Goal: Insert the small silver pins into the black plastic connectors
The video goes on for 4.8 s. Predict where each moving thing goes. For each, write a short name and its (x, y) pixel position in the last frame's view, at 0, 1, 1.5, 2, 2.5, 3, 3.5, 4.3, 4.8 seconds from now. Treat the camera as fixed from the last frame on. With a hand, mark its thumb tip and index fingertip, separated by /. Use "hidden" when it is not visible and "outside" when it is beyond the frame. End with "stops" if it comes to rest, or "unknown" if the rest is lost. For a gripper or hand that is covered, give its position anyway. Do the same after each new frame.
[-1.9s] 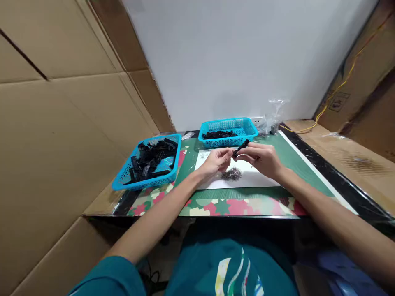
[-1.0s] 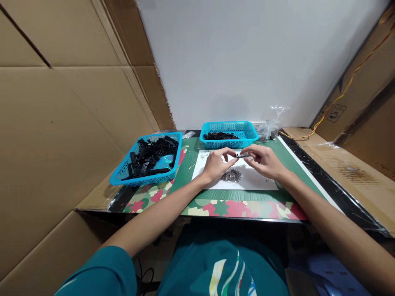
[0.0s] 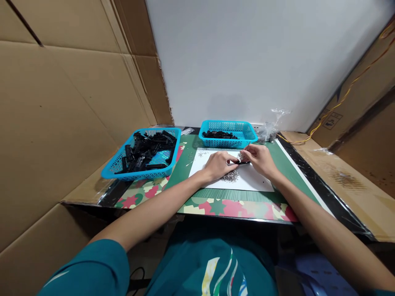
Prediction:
black plastic connector: (238, 162) (233, 163) (231, 160) (234, 160) (237, 160) (246, 154) (240, 149) stops
left hand: (237, 165)/(240, 164) (234, 164)/(237, 166) (234, 163)/(236, 164) (236, 164)/(238, 165) (236, 163)/(239, 165) (236, 157)/(239, 152) (235, 151)/(236, 148) (232, 151)/(233, 148) (232, 151)/(233, 146)
right hand: (239, 150)/(243, 157) (236, 154)/(238, 160) (237, 151)/(239, 158) (237, 153)/(239, 158) (239, 151)/(242, 159) (264, 133)/(259, 138) (250, 146)/(251, 152) (239, 154)/(241, 153) (245, 153)/(239, 151)

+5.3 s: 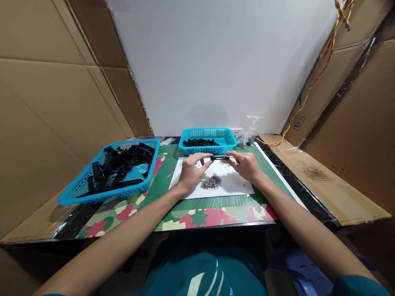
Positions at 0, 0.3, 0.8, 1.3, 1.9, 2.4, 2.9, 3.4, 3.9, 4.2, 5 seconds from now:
black plastic connector: (220, 157) (215, 142) (219, 138) hidden hidden hidden hidden hidden hidden hidden hidden
black plastic connector: hidden hidden hidden hidden hidden hidden hidden hidden (171, 147) (210, 160) (213, 164)
left hand: (212, 160)/(213, 156) (212, 143)/(213, 139) (222, 137)/(224, 138) (218, 141)/(220, 142) (144, 159)/(140, 161) (151, 174)/(141, 176) (150, 175)/(140, 178) (147, 169)/(138, 172) (181, 148)/(181, 145) (216, 160)/(215, 161) (221, 163)/(217, 169)
right hand: (226, 159)/(223, 156) (234, 150)/(232, 152) (232, 151)/(231, 153) (233, 153)/(234, 158) (226, 170)/(225, 171) (225, 168)/(227, 170) (224, 160)/(226, 160) (223, 163)/(225, 162) (225, 161)/(226, 161) (226, 159)/(226, 159) (221, 168)/(220, 164)

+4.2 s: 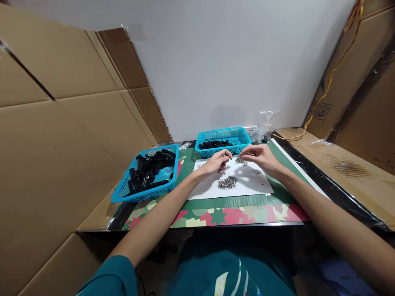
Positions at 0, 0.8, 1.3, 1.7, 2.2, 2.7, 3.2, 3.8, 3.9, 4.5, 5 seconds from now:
black plastic connector: (225, 159) (229, 162) (233, 161) (236, 170) (237, 170) (237, 169) (237, 169) (231, 169) (231, 171) (233, 170) (236, 170)
left hand: (231, 158)/(230, 160) (236, 161)/(233, 167) (234, 164)/(240, 162) (240, 174)/(243, 169) (241, 176)/(245, 171) (241, 173)/(243, 174) (242, 173)/(240, 177) (237, 173)/(238, 177) (237, 173)/(238, 176) (239, 174)/(241, 169) (239, 173)/(242, 172)
right hand: (240, 157)/(241, 157) (236, 166)/(235, 162) (240, 162)/(245, 164) (247, 168)/(249, 170) (247, 170)/(248, 172) (246, 168)/(249, 170) (245, 168)/(248, 170) (243, 168)/(243, 172) (242, 162)/(242, 168) (237, 156)/(243, 161) (238, 159)/(246, 163)

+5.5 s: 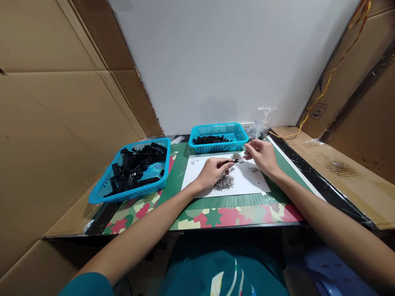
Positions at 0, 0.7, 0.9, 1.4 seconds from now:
black plastic connector: (229, 162) (222, 155) (223, 156) (224, 162)
left hand: (235, 162)/(236, 167) (226, 152)/(230, 154) (225, 158)/(228, 157) (223, 163)/(227, 158)
right hand: (243, 144)/(246, 150) (251, 150)/(243, 148) (250, 157)/(244, 143) (233, 164)/(227, 152)

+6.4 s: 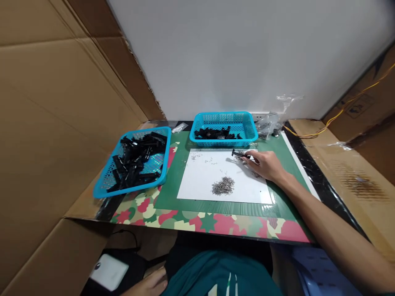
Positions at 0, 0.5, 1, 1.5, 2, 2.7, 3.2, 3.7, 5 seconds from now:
black plastic connector: (241, 155) (240, 157) (235, 162) (234, 163) (231, 162) (227, 151) (216, 148) (220, 150) (223, 156)
left hand: (170, 268)/(169, 276) (181, 264)/(172, 278) (232, 154)/(234, 160) (230, 161)/(234, 161) (230, 161)/(232, 161) (227, 156)/(228, 149) (218, 149)/(217, 142) (222, 154)/(227, 156) (228, 160)/(228, 167)
right hand: (244, 157)/(244, 158) (243, 161)/(242, 160) (239, 165)/(237, 163) (239, 166)/(236, 164) (239, 164)/(235, 162) (245, 153)/(243, 151) (231, 165)/(228, 167) (230, 168)/(227, 172) (232, 161)/(231, 161)

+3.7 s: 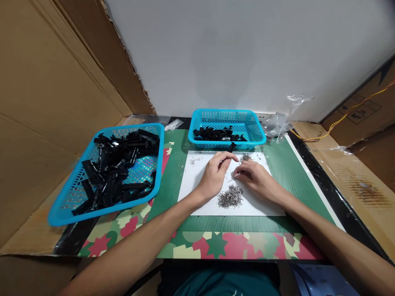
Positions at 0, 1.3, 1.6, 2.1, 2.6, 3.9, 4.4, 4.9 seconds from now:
black plastic connector: (228, 154) (233, 161) (235, 162) (237, 154) (243, 161) (245, 162) (245, 163) (247, 165)
thin metal rod tool: hidden hidden (251, 176) (263, 179) (258, 181) (261, 179) (257, 184) (259, 189)
left hand: (232, 158)/(237, 161) (241, 166)/(240, 174) (241, 166)/(238, 178) (240, 166)/(239, 158) (243, 173)/(238, 159) (246, 175)/(250, 161) (244, 175)/(249, 161) (240, 176)/(252, 164)
right hand: (238, 174)/(234, 178) (244, 168)/(244, 167) (248, 169)/(242, 171) (252, 165)/(251, 167) (249, 169)/(247, 171) (251, 171)/(246, 174) (250, 174)/(247, 178) (249, 178)/(251, 186)

